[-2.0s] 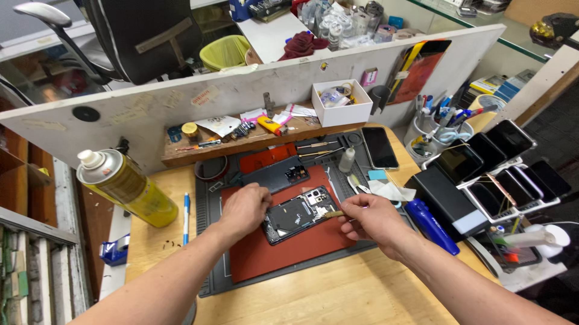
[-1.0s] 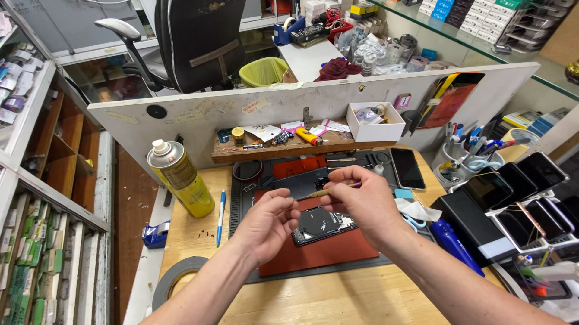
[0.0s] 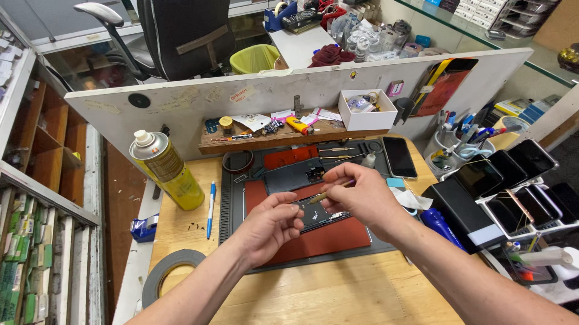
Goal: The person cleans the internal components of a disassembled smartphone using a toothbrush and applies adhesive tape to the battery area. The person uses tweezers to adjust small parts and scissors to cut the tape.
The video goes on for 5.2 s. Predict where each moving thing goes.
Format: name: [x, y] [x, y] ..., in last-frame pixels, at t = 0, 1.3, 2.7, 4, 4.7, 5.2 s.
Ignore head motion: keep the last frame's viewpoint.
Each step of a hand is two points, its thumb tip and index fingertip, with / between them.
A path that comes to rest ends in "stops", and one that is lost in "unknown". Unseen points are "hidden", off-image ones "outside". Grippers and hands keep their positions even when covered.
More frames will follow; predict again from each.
small brown precision screwdriver: [328, 192] [361, 202] [341, 192] [340, 196] [349, 205] [348, 205]
left hand: [294, 207]/[294, 197] [328, 244]/[334, 212] [327, 246]/[333, 214] [328, 245]/[335, 214] [278, 193]/[281, 186] [278, 192]/[277, 193]
right hand: [328, 187]/[325, 181] [364, 205]/[360, 194] [342, 198]/[347, 198] [340, 200]/[343, 194] [350, 200]/[347, 198] [349, 200]/[347, 197]

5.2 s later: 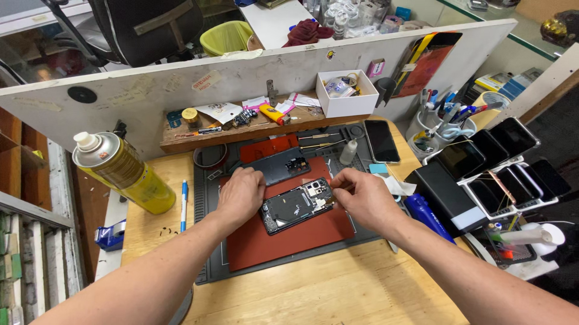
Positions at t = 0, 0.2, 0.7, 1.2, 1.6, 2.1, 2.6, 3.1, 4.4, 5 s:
small brown precision screwdriver: [334, 196] [337, 187] [319, 169] [313, 174] [318, 182] [322, 170] [319, 173] [319, 176] [338, 190] [330, 200]
left hand: [260, 186]/[259, 187] [271, 182]/[271, 186] [278, 178]/[283, 184] [274, 181]/[280, 189] [287, 195]/[291, 204] [282, 178]/[288, 187] [280, 181]/[288, 189] [283, 184]/[289, 195] [295, 233]/[311, 207] [299, 233]/[312, 208]
right hand: [335, 192]/[332, 188] [334, 181]/[333, 178] [321, 161]/[318, 156] [313, 166]/[311, 160] [317, 175]/[316, 168] [323, 165]/[322, 156] [316, 166]/[315, 159] [319, 168]/[315, 160] [341, 188]/[338, 182] [333, 199]/[331, 191]

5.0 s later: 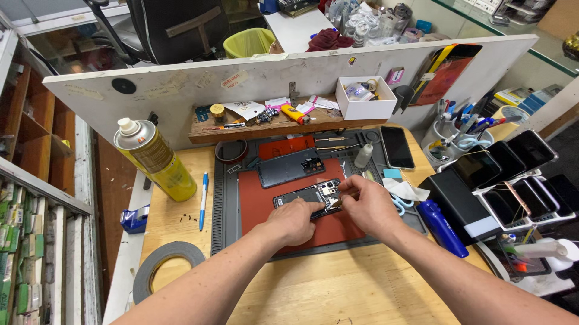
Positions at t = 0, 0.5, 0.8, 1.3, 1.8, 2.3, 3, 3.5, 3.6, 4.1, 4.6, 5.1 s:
opened smartphone body: [309, 200] [310, 202] [310, 202] [312, 200] [309, 200] [311, 201] [302, 213] stops
small brown precision screwdriver: [341, 198] [328, 192] [329, 191] [332, 190] [338, 189] [344, 188] [350, 192] [352, 201] stops
left hand: [310, 228]/[322, 205] [307, 227]/[323, 204] [307, 228]/[323, 204] [307, 228]/[323, 203] [306, 228]/[321, 203] [308, 223]/[299, 195] [258, 213]/[260, 196] [266, 211]/[267, 203] [264, 206]/[269, 201] [265, 195]/[265, 194] [288, 239]/[277, 206] [265, 202]/[271, 201]
right hand: [344, 197]/[342, 190] [330, 198]/[322, 183] [331, 197]/[334, 191] [336, 195]/[333, 187] [324, 189]/[331, 186] [344, 193]/[346, 183] [345, 193]/[345, 188] [344, 201]/[346, 198] stops

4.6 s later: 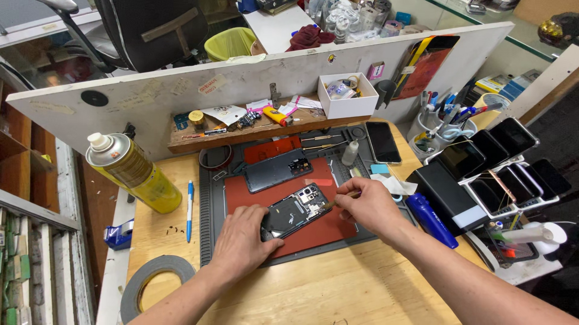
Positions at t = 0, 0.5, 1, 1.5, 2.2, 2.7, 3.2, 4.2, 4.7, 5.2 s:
small brown precision screwdriver: [339, 200] [339, 202] [338, 204] [342, 200] [347, 191] [337, 182] [316, 169] [316, 176] [312, 170] [308, 183]
left hand: [280, 244]/[267, 211] [255, 207]/[261, 205] [259, 208]/[260, 208] [256, 180]/[260, 177] [268, 175]/[270, 174] [274, 174]/[267, 162] [276, 178]/[278, 168] [282, 184]/[283, 172] [284, 179]/[289, 176] [288, 228]/[299, 207]
right hand: [336, 198]/[337, 196] [336, 199]/[337, 197] [334, 201]/[336, 200] [339, 197]/[339, 196] [344, 189]/[344, 188] [336, 180]/[336, 177] [319, 168]/[315, 160] [316, 173]/[314, 167] [311, 177]/[307, 166] [312, 181]/[306, 173]

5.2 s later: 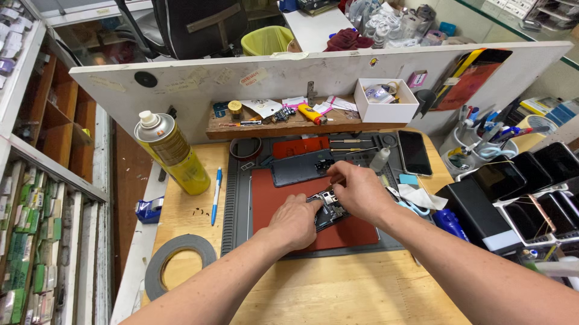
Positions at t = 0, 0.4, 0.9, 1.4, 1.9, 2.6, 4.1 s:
small brown precision screwdriver: [332, 184] [328, 182] [323, 181] [323, 179] [322, 181] [335, 175] [339, 164]
left hand: [307, 226]/[320, 207] [304, 225]/[320, 206] [305, 226]/[320, 205] [304, 225]/[319, 204] [304, 226]/[319, 205] [294, 186]/[294, 180] [301, 170]/[300, 166]
right hand: [337, 183]/[331, 174] [331, 185]/[326, 173] [327, 180]/[322, 174] [326, 179]/[321, 174] [322, 181]/[322, 173] [327, 178]/[332, 170] [340, 161]/[338, 154]

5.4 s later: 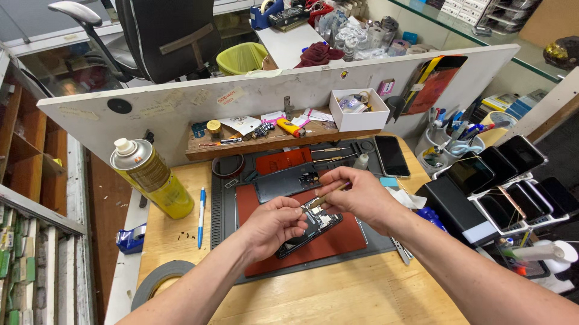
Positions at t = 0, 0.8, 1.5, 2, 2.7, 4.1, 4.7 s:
small brown precision screwdriver: [329, 194] [315, 192] [307, 197] [303, 198] [307, 196] [362, 199] [365, 209]
left hand: [299, 209]/[298, 205] [303, 243]/[309, 213] [305, 247]/[308, 216] [307, 248]/[308, 217] [305, 247]/[309, 216] [298, 226]/[302, 207] [279, 198]/[283, 188]
right hand: [328, 196]/[322, 183] [319, 196]/[314, 186] [307, 196]/[304, 186] [304, 196]/[306, 191] [308, 193]/[306, 190] [363, 194]/[361, 191] [366, 204]/[364, 203]

